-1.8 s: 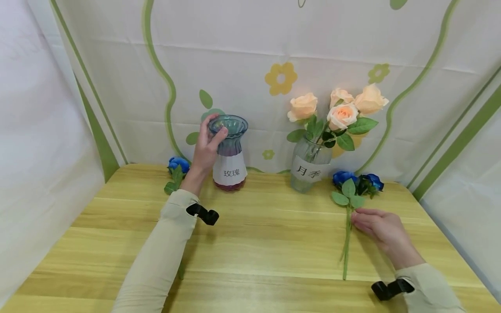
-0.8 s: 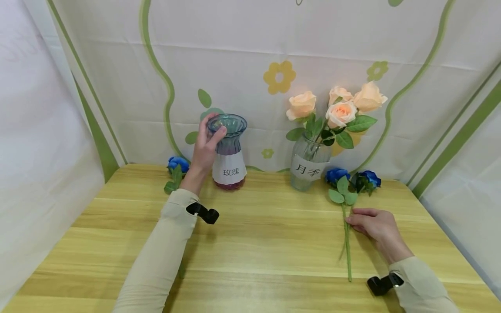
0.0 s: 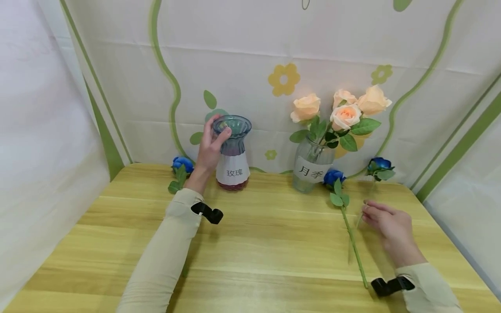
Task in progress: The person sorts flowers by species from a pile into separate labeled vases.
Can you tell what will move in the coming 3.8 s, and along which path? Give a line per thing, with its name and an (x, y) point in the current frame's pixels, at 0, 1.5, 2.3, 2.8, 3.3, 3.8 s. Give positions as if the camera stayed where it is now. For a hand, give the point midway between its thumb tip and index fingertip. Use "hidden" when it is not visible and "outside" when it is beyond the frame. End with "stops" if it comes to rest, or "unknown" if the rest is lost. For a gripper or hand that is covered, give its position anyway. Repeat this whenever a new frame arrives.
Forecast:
dark blue rose: (380, 169) (415, 212) (386, 219) (374, 213) (365, 188) (348, 156)
right hand: (364, 204) (336, 185) (314, 169) (309, 158) (296, 143) (274, 129)

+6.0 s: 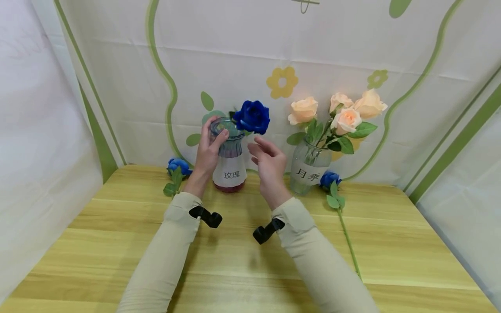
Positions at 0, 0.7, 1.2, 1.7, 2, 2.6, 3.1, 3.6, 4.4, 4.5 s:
blue rose: (330, 181) (330, 181) (330, 181) (330, 181) (330, 181) (331, 182) (352, 165) (416, 191) (399, 212) (396, 209)
right hand: (252, 141) (303, 178) (344, 198) (349, 217) (346, 218) (347, 220) (345, 206) (349, 195) (329, 177) (324, 174)

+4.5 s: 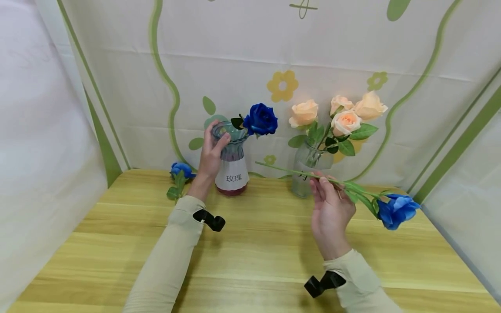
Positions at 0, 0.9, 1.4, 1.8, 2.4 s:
blue rose: (396, 210) (367, 203) (351, 186) (348, 171) (336, 146)
right hand: (325, 176) (305, 157) (293, 146) (287, 137) (274, 128)

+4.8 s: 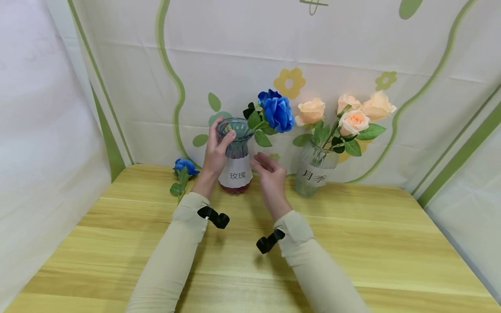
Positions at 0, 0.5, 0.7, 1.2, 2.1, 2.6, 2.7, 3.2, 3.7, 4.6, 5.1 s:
blue rose: (186, 168) (186, 168) (186, 168) (186, 168) (197, 172) (204, 173) (206, 173) (176, 166) (159, 158) (124, 133) (95, 129)
left hand: (226, 123) (226, 122) (220, 128) (184, 185) (175, 217) (176, 226) (177, 225) (181, 209) (189, 176) (176, 124) (175, 115)
right hand: (254, 156) (245, 175) stops

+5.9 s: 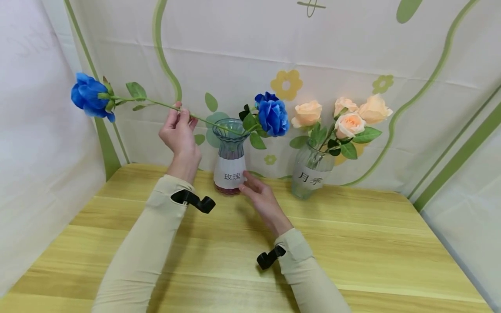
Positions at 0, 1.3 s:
blue rose: (93, 96) (141, 79)
left hand: (182, 102) (203, 109)

